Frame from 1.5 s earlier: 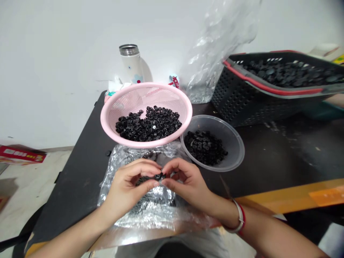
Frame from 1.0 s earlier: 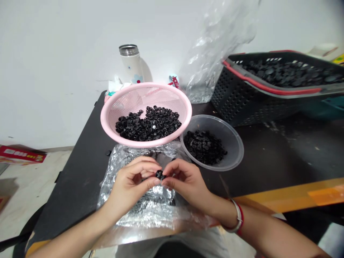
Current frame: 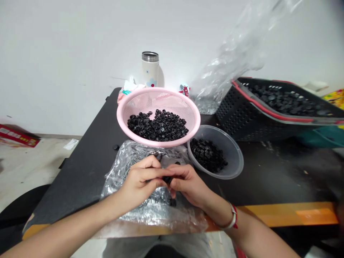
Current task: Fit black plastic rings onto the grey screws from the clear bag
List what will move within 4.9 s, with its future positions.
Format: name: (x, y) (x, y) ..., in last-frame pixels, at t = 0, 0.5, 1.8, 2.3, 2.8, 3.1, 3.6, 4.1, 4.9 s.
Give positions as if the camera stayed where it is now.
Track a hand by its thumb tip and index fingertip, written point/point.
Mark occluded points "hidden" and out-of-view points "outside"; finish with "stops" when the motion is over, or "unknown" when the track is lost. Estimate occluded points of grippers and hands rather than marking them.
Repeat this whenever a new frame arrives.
black plastic ring: (167, 179) (170, 173) (178, 172) (178, 172) (178, 172) (178, 172) hidden hidden hidden
grey screw with black cap: (168, 180) (170, 174) (178, 173) (178, 173) (178, 173) (178, 173) hidden hidden hidden
black plastic cap: hidden hidden hidden hidden hidden (202, 153) (172, 172) (169, 179) (167, 178)
left hand: (166, 176)/(176, 174) (167, 173)/(173, 166) (148, 159)/(152, 161) (147, 160)/(149, 160) (146, 155)/(151, 158) (155, 161)/(156, 163) (164, 173)/(164, 172) (166, 176)/(164, 177) (161, 169)/(165, 167)
right hand: (170, 184)/(162, 178) (170, 177)/(163, 176) (206, 156)/(202, 148) (208, 160)/(203, 161) (201, 164)/(192, 163) (203, 155)/(198, 151) (171, 178)/(166, 169) (162, 187)/(159, 178) (165, 183)/(160, 174)

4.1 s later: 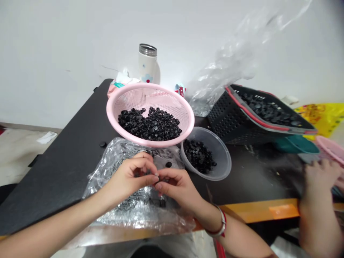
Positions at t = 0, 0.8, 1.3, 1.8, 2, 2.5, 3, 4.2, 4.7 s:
black plastic ring: hidden hidden hidden hidden hidden hidden (152, 163) (155, 173) (157, 175)
left hand: (157, 177)/(155, 178) (154, 170)/(158, 167) unknown
right hand: (153, 188)/(151, 179) (157, 184)/(152, 175) (158, 182)/(152, 174) (159, 184)/(154, 177) (162, 187)/(156, 181) (162, 186)/(156, 180) (164, 185)/(161, 175) (159, 178)/(161, 173) (160, 179)/(163, 174)

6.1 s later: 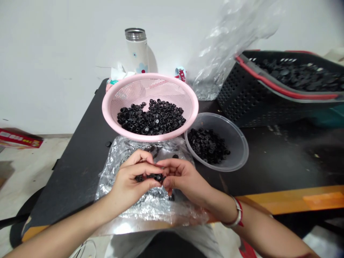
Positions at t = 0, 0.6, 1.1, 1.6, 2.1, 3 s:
black plastic cap: (161, 178) (161, 185) (160, 185) (162, 189) (161, 198) hidden
black plastic ring: (159, 178) (159, 185) (159, 185) (161, 189) (160, 198) hidden
left hand: (162, 179)/(164, 171) (162, 183)/(166, 177) (158, 182)/(167, 178) (161, 188)/(168, 178) (161, 195)/(172, 187) (145, 162)/(154, 159)
right hand: (159, 184)/(156, 170) (158, 190)/(157, 186) (155, 188)/(155, 185) (161, 196)/(158, 187) (159, 200)/(162, 193) (181, 165)/(171, 159)

